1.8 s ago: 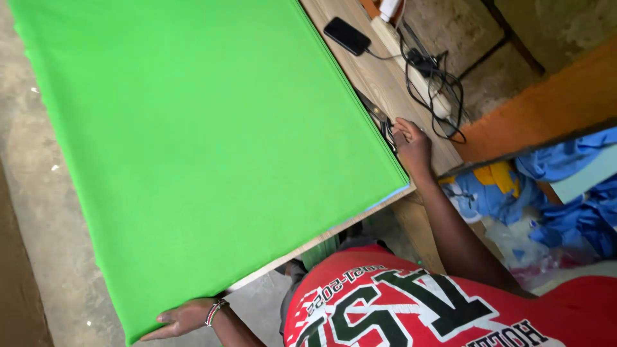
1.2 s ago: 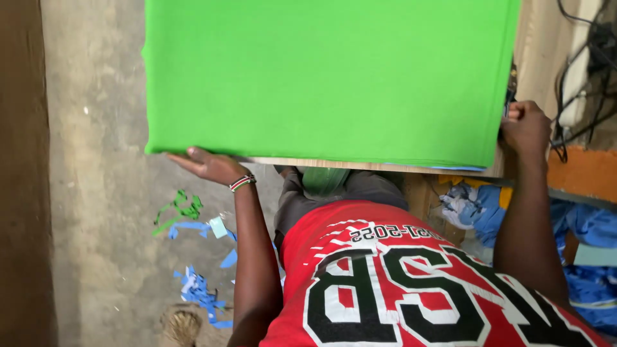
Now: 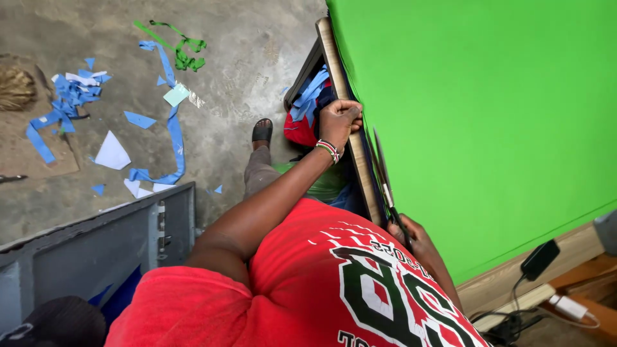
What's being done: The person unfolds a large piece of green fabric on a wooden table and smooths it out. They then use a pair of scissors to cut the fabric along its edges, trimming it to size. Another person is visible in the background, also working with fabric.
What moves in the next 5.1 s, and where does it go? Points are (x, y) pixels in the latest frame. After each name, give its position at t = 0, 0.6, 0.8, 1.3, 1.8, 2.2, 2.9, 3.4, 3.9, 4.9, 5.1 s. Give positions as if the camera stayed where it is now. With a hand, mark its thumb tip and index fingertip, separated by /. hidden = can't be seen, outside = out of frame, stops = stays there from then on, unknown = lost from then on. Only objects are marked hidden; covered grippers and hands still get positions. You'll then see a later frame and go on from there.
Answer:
large black-handled scissors: (388, 195) (380, 174) (381, 170) (378, 153) (375, 141) (374, 137) (376, 119) (373, 116) (371, 114) (371, 89) (371, 91)
long thin green fabric strip: hidden hidden hidden hidden hidden (365, 119) (358, 85) stops
left hand: (359, 107)/(358, 105) (361, 109)/(359, 109) (361, 110)/(361, 110) (362, 109)/(363, 109) (363, 109)/(363, 110) (364, 111)/(364, 112) (358, 72)/(351, 74) (356, 70)/(355, 69) stops
right hand: (387, 228)/(386, 236) (377, 204)/(380, 216) (379, 198)/(382, 211) (376, 181)/(383, 194) (374, 167)/(379, 183) (372, 162)/(383, 178) (374, 144)/(382, 159) (378, 137)/(374, 156) (379, 134)/(371, 155) (375, 112)/(375, 135) (369, 119)/(380, 133)

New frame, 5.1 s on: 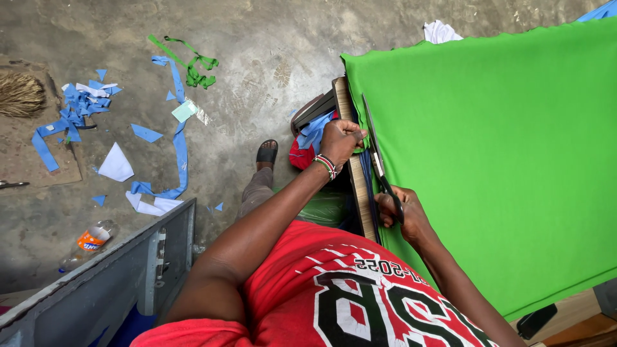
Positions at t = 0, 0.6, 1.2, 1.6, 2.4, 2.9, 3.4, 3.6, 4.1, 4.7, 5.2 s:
large black-handled scissors: (377, 164) (377, 149) (374, 135) (370, 120) (368, 107) (368, 93) (365, 87) (371, 100) (415, 211) (427, 253) (428, 262)
long thin green fabric strip: (362, 147) (359, 148) (360, 152) (362, 151) (363, 148) (364, 146) (356, 136) (347, 133) (276, 96) (290, 145) (290, 145)
left hand: (365, 132)/(362, 132) (363, 134)/(360, 134) (363, 139)/(363, 138) (362, 141)/(364, 140) (362, 143)/(364, 144) (357, 147)/(365, 146) (357, 147)/(362, 148) (355, 144)/(359, 140) (284, 95)/(279, 97) (365, 128)/(328, 116) (379, 133)/(339, 121)
right hand: (373, 194)/(383, 208) (373, 180)/(384, 192) (372, 168)/(379, 177) (370, 150)/(379, 162) (368, 131)/(372, 149) (364, 124)/(375, 138) (361, 120)/(373, 133) (367, 137)/(379, 150) (395, 234)/(401, 251) (405, 272)/(401, 281) (403, 281)/(399, 288)

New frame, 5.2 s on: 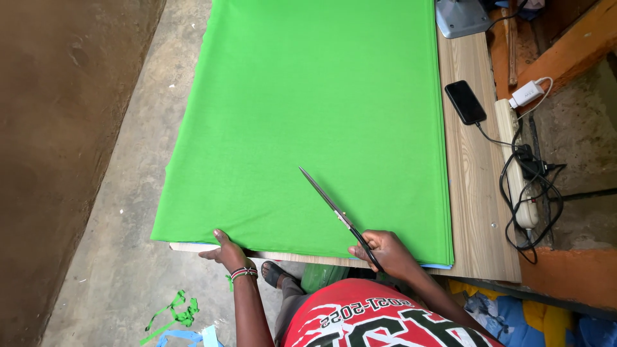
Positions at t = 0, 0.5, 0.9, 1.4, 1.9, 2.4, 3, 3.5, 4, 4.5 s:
large black-handled scissors: (343, 219) (350, 223) (356, 226) (365, 231) (369, 228) (367, 229) (368, 230) (374, 234) (367, 245) (376, 254)
left hand: (216, 230)/(202, 254) (219, 237)/(210, 253) (225, 239)/(212, 254) (230, 240)/(214, 258) (232, 238)/(215, 255) (234, 238)/(216, 256) (236, 240)/(218, 256) (238, 241)/(221, 255) (243, 249)/(230, 255) (264, 248)/(264, 249)
right hand: (350, 251)/(359, 254) (357, 255)/(367, 259) (362, 259)/(371, 264) (370, 263)/(386, 269) (371, 259)/(392, 264) (371, 260)/(385, 265) (371, 261)/(390, 266) (381, 268)/(382, 270) (385, 282)/(386, 279) (397, 289)/(402, 288)

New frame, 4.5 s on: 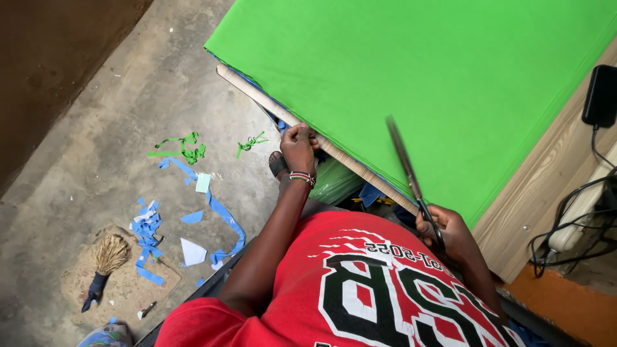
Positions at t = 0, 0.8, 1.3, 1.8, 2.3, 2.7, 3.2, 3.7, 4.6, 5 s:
large black-handled scissors: (415, 187) (378, 180) (387, 178) (374, 165) (363, 157) (347, 147) (341, 144) (376, 182) (418, 197) (401, 184)
left hand: (306, 125)/(305, 126) (327, 132)/(326, 134) (329, 133)/(330, 135) (331, 133)/(332, 135) (336, 134)/(336, 136) (341, 136)/(341, 137) (342, 140)/(343, 141) (309, 146)/(307, 147) (356, 155)/(355, 156) (362, 155)/(361, 156)
right hand: (415, 225)/(418, 229) (390, 212)/(408, 212) (400, 203)/(419, 205) (389, 194)/(405, 195) (373, 181)/(396, 185) (356, 169)/(382, 171) (354, 167)/(378, 167) (392, 211)/(413, 211) (429, 230)/(443, 229) (414, 210)/(436, 213)

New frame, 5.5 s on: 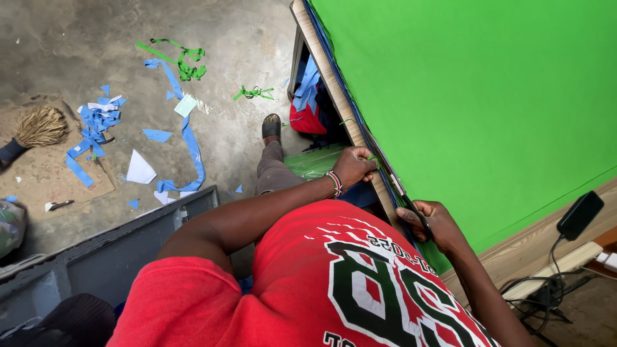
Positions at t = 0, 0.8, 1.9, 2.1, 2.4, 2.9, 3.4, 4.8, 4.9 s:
large black-handled scissors: (397, 185) (413, 219) (459, 264) (475, 263) (497, 261) (485, 269) (392, 252) (402, 219) (399, 227)
left hand: (375, 165)/(375, 164) (366, 180)/(368, 180) (365, 157)/(364, 160) (340, 154)/(344, 155) (350, 167)/(360, 165) (364, 153)/(366, 158) (345, 158)/(340, 163) (407, 127)/(427, 129) (386, 131)/(423, 135)
right hand: (397, 211)/(415, 224) (403, 255)/(408, 255) (439, 277)/(429, 281) (453, 272)/(437, 275) (473, 267)/(456, 268) (455, 264)/(443, 266) (374, 229)/(355, 230) (386, 198)/(361, 206) (386, 200)/(362, 201)

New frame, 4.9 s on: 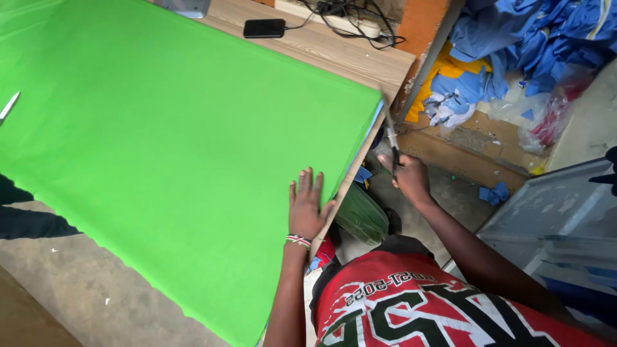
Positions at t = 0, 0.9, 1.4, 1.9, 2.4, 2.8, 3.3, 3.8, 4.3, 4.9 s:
large black-handled scissors: (392, 138) (367, 234) (357, 231) (354, 244) (353, 248) (358, 243) (354, 237) (359, 229) (358, 231) (354, 235)
left hand: (334, 199)/(320, 172) (330, 214)/(314, 184) (328, 225)/(317, 192) (328, 226)/(317, 192) (329, 227)/(318, 193) (330, 227)/(318, 193) (336, 222)/(321, 190) (337, 220)/(322, 189) (342, 220)/(325, 187) (332, 214)/(327, 198)
right hand: (379, 161)/(392, 176) (358, 256)/(364, 273) (349, 257)/(360, 272) (349, 274)/(360, 277) (348, 277)/(360, 280) (355, 275)/(368, 275) (353, 264)/(375, 282) (357, 256)/(371, 273) (356, 260)/(370, 275) (352, 263)/(368, 279)

